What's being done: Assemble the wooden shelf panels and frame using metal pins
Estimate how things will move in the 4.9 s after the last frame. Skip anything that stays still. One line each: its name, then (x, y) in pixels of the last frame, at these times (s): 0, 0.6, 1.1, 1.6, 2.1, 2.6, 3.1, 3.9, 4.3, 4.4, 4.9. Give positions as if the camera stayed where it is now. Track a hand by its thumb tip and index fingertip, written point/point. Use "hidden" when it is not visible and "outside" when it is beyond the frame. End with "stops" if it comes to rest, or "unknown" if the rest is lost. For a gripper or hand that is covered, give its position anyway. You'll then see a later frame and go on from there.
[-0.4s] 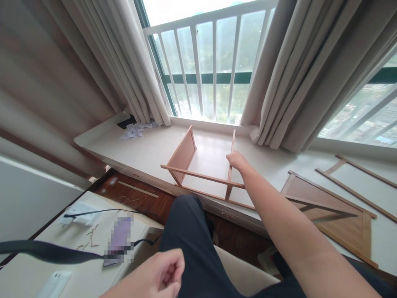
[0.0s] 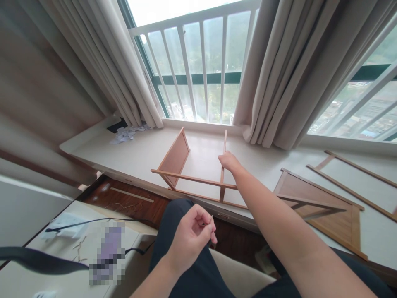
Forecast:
small metal hex key: (212, 219) (223, 191) (223, 190) (222, 189) (222, 189) (221, 188) hidden hidden hidden hidden hidden
left hand: (213, 223)/(206, 225) (225, 193)/(219, 195) (226, 191)/(220, 192) (223, 189)/(220, 190) (223, 188)/(221, 190) (222, 187)/(219, 189) (220, 187)/(219, 178) (219, 187)/(227, 177) stops
right hand: (220, 159)/(222, 157) (220, 157)/(223, 156) (220, 157)/(222, 156) (220, 157)/(221, 156) (220, 157)/(221, 156) (219, 158)/(220, 157) (219, 157)/(220, 157) (217, 151)/(221, 156) (221, 148)/(225, 152) (225, 147)/(227, 148) (234, 185)/(229, 187)

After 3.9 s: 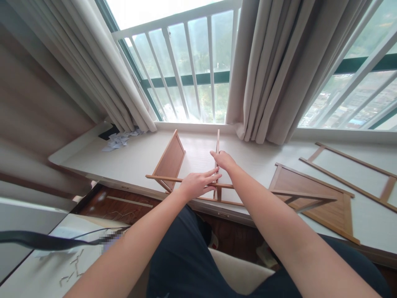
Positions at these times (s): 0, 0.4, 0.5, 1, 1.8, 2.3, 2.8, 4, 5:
right hand: (211, 152)/(216, 157) (215, 148)/(220, 153) (219, 147)/(221, 149) (229, 186)/(225, 188) (219, 195)/(219, 209) (217, 195)/(214, 204) (214, 195)/(211, 199) (216, 195)/(214, 202) (219, 193)/(216, 201)

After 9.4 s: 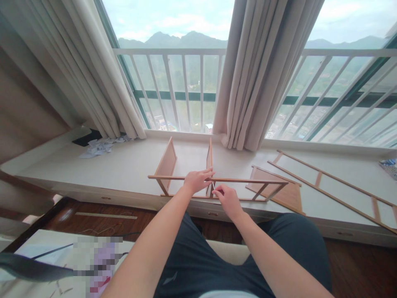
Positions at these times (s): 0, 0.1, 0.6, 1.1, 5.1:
left hand: (211, 182)/(215, 173) (211, 182)/(215, 173) (211, 182)/(215, 173) (210, 183)/(215, 173) (207, 230)/(211, 233)

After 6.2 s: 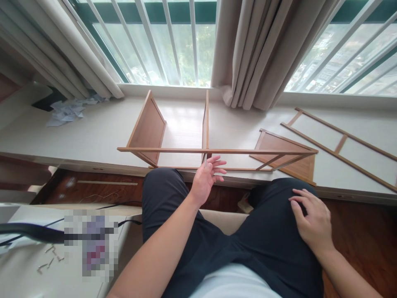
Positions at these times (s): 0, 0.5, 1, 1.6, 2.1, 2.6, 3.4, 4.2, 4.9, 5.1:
left hand: (211, 163)/(219, 157) (211, 160)/(218, 162) (205, 158)/(208, 173) (213, 163)/(211, 171) (213, 163)/(209, 170) (212, 162)/(214, 167) (211, 159)/(210, 170) (210, 161)/(210, 169) (215, 163)/(220, 169) (209, 162)/(214, 172)

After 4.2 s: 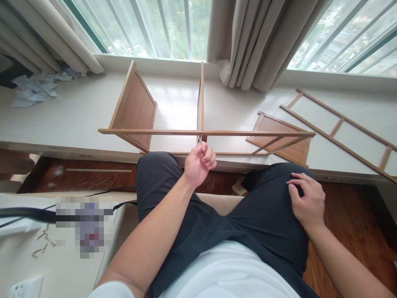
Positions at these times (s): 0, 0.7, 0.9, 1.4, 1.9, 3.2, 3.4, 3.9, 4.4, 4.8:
left hand: (204, 143)/(204, 152) (209, 145)/(215, 151) (203, 145)/(208, 155) (201, 145)/(201, 157) (201, 143)/(199, 155) (203, 143)/(206, 144) (205, 145)/(206, 142) (207, 145)/(207, 144) (207, 146)/(207, 142) (205, 145)/(208, 145)

